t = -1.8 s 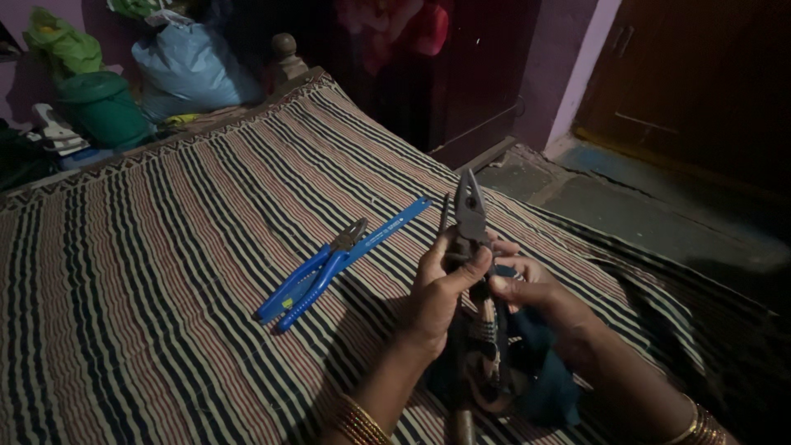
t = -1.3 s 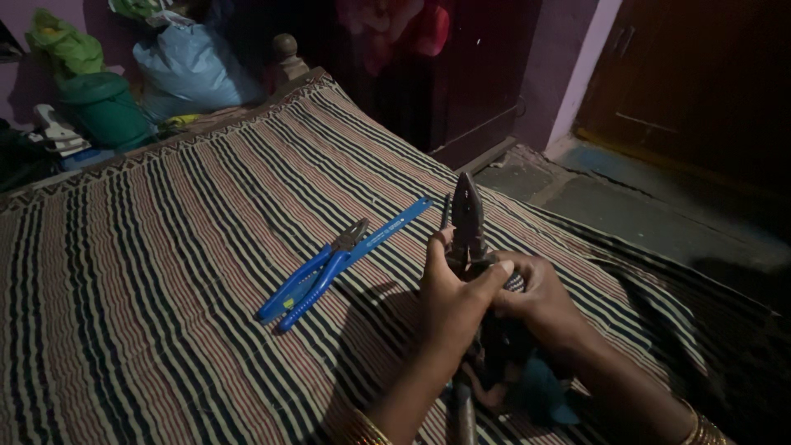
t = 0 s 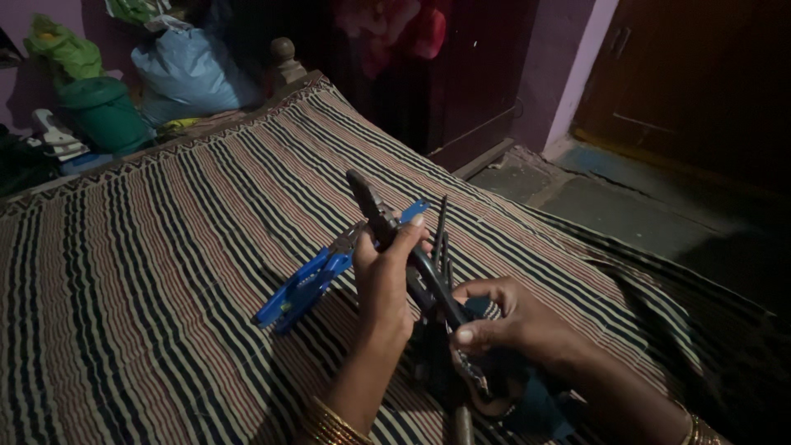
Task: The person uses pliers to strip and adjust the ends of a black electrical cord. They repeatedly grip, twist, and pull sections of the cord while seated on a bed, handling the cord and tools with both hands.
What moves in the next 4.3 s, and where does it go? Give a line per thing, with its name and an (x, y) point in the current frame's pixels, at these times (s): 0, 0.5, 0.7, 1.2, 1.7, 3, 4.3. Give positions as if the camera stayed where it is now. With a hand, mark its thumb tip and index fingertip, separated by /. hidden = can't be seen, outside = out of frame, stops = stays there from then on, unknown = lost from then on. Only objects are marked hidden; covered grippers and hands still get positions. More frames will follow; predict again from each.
black-handled pliers: (402, 251) (408, 253) (421, 252) (445, 258) (435, 255) (416, 248) (421, 251)
dark teal patterned cloth: (513, 377) (512, 382) (511, 379) (510, 369) (516, 344) (504, 377) (500, 369)
left hand: (416, 217)/(403, 211) (431, 234)/(407, 215) (448, 248)/(415, 217) (471, 266)/(452, 230) (462, 251)/(450, 224) (436, 237)/(433, 217) (443, 243)/(444, 230)
right hand: (455, 334)/(456, 329) (451, 347)/(450, 335) (453, 342)/(455, 329) (463, 319)/(458, 307) (490, 261)/(497, 253) (446, 330)/(439, 317) (453, 308)/(446, 298)

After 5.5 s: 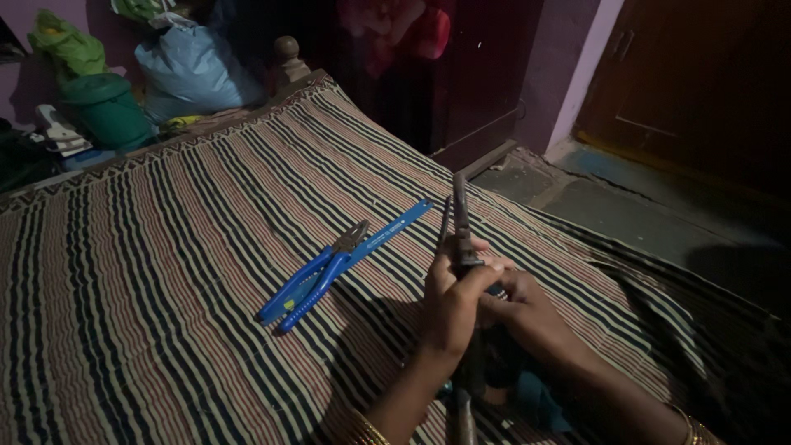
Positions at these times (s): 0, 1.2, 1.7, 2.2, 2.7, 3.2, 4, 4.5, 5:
black-handled pliers: (467, 262) (440, 264) (441, 263) (454, 270) (469, 272) (481, 275) (482, 277) (478, 277) (466, 264)
dark teal patterned cloth: (513, 371) (510, 379) (510, 388) (516, 376) (522, 368) (517, 367) stops
left hand: (491, 262)/(486, 247) (465, 254)/(458, 255) (464, 255)/(458, 252) (479, 262)/(466, 260) (500, 261)/(481, 263) (518, 269)/(498, 262) (522, 282)/(500, 269) (505, 283)/(488, 284) (494, 255)/(484, 260)
right hand: (472, 298)/(469, 302) (476, 323)/(462, 296) (477, 337)/(457, 316) (484, 317)/(480, 296) (492, 297)/(492, 267) (490, 294)/(486, 261) (496, 294)/(488, 269) (493, 299)/(485, 271) (493, 292)/(488, 252)

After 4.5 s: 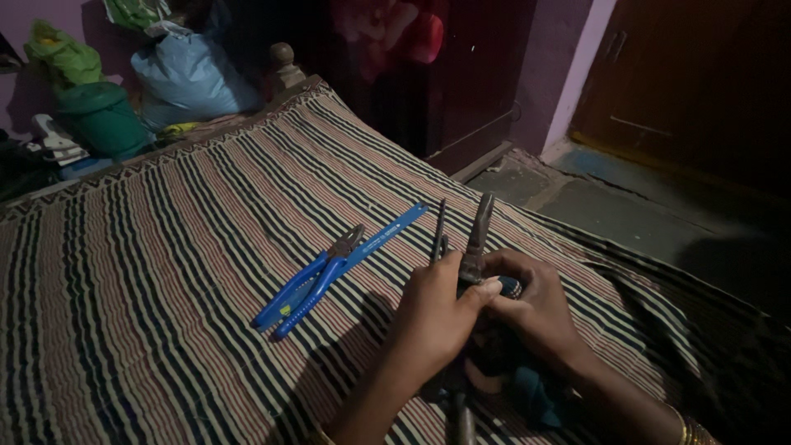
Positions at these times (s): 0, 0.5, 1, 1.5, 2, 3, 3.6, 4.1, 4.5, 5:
black-handled pliers: (470, 278) (458, 266) (433, 248) (435, 245) (437, 243) (451, 250) (440, 244) (431, 239) (439, 235) (466, 250)
dark teal patterned cloth: (509, 365) (508, 362) (507, 374) (504, 378) (505, 369) (521, 360) (516, 372) (509, 389) (508, 379) (522, 366)
left hand: (496, 284)/(480, 285) (485, 257)/(475, 261) (458, 233)/(448, 255) (457, 224)/(452, 244) (460, 232)/(438, 205) (469, 238)/(479, 236) (458, 235)/(475, 251) (452, 228)/(460, 244) (460, 231)/(470, 245) (489, 241)/(510, 242)
right hand: (485, 300)/(478, 272) (485, 293)/(480, 253) (473, 320)/(449, 291) (467, 323)/(456, 305) (465, 302)/(462, 309) (497, 262)/(472, 260) (473, 305)/(464, 308) (456, 328)/(458, 333) (475, 291)/(474, 321) (508, 259)/(486, 280)

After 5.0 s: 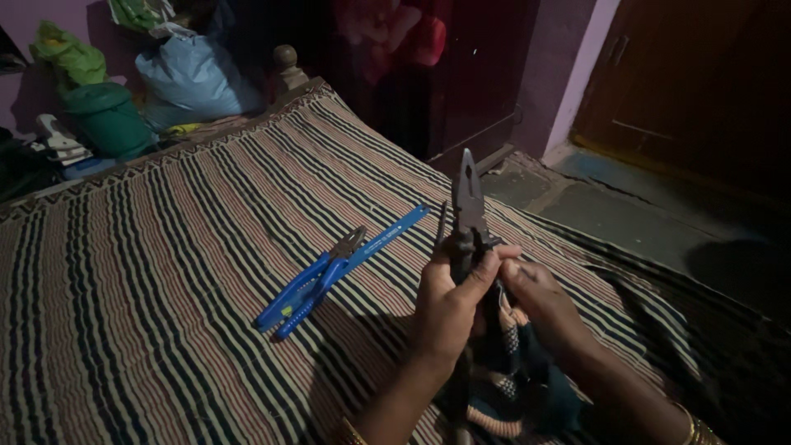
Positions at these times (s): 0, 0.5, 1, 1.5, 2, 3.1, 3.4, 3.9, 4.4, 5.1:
black-handled pliers: (470, 253) (463, 252) (434, 246) (454, 252) (464, 260) (373, 233) (379, 249) (389, 256) (367, 280) (367, 280)
dark teal patterned cloth: (525, 371) (524, 371) (518, 379) (518, 388) (520, 383) (520, 398) (520, 396) (523, 390) (536, 351) (525, 360)
long screwdriver with dark translucent handle: (441, 226) (441, 226) (441, 226) (441, 226) (441, 226) (441, 226) (441, 226) (441, 226) (434, 268) (420, 268)
left hand: (493, 245)/(514, 246) (471, 247)/(489, 242) (444, 229)/(461, 222) (478, 253)/(471, 258) (488, 261)/(479, 273) (398, 235)/(386, 230) (386, 271)/(365, 237) (398, 284)/(369, 254) (443, 292)/(425, 284) (419, 269)/(414, 272)
right hand: (512, 263)/(489, 284) (505, 262)/(483, 317) (478, 302)/(471, 326) (474, 299)/(468, 306) (480, 290)/(477, 295) (461, 336)/(459, 344) (458, 336)/(451, 336) (464, 322)/(461, 323) (526, 252)/(522, 239) (494, 302)/(483, 270)

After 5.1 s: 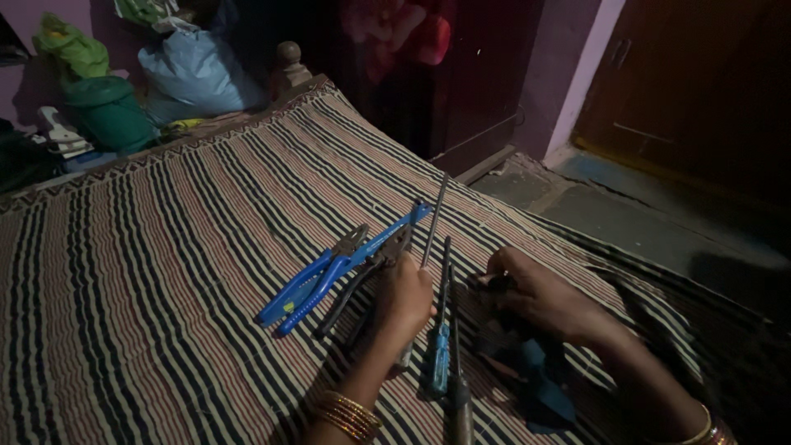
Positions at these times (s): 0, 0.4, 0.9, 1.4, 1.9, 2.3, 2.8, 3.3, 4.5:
dark teal patterned cloth: (525, 358) (530, 354) (524, 360) (522, 343) (519, 341) (512, 351) (511, 353) (517, 351) (505, 374)
long screwdriver with dark translucent handle: (423, 266) (441, 271) (470, 289) (452, 280) (452, 282) (468, 283) (470, 283) (462, 281) (470, 295)
left hand: (421, 267)/(416, 270) (442, 279)/(443, 277) (471, 300)/(463, 300) (448, 292)/(443, 297) (444, 297)/(433, 308) (466, 299)/(456, 297) (471, 298)/(445, 298) (453, 283)/(440, 302) (475, 313)/(462, 300)
right hand: (495, 301)/(485, 269) (499, 270)/(485, 257) (486, 272)/(479, 258) (497, 271)/(485, 252) (496, 275)/(490, 250) (484, 288)/(472, 273) (487, 278)/(479, 263) (488, 271)/(482, 265) (477, 301)/(471, 283)

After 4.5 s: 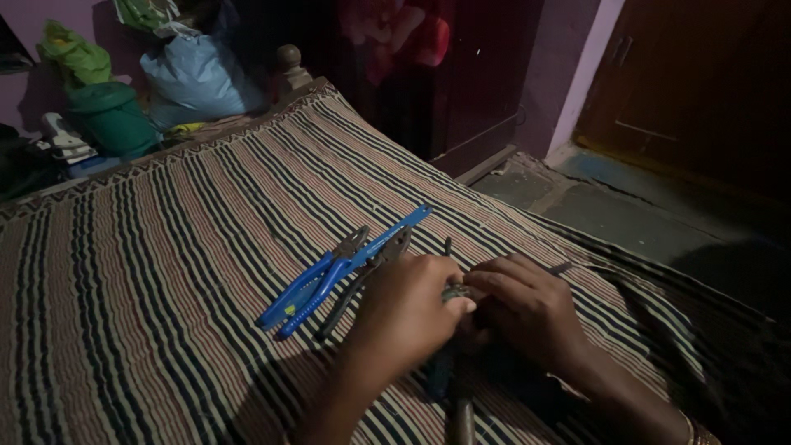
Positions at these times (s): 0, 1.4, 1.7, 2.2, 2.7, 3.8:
dark teal patterned cloth: (504, 371) (493, 340) (495, 339) (491, 349) (479, 353) (489, 351)
long screwdriver with dark translucent handle: (467, 293) (445, 235) (450, 236) (455, 235) (446, 234) (420, 234)
left hand: (474, 311)/(461, 298) (461, 236)/(454, 214) (462, 232)/(453, 212) (474, 226)/(455, 207) (467, 229)/(449, 206) (413, 207)/(388, 206)
right hand: (477, 299)/(470, 281) (508, 292)/(476, 250) (499, 284)/(493, 260) (499, 286)/(491, 272) (468, 279)/(489, 258) (494, 284)/(484, 273)

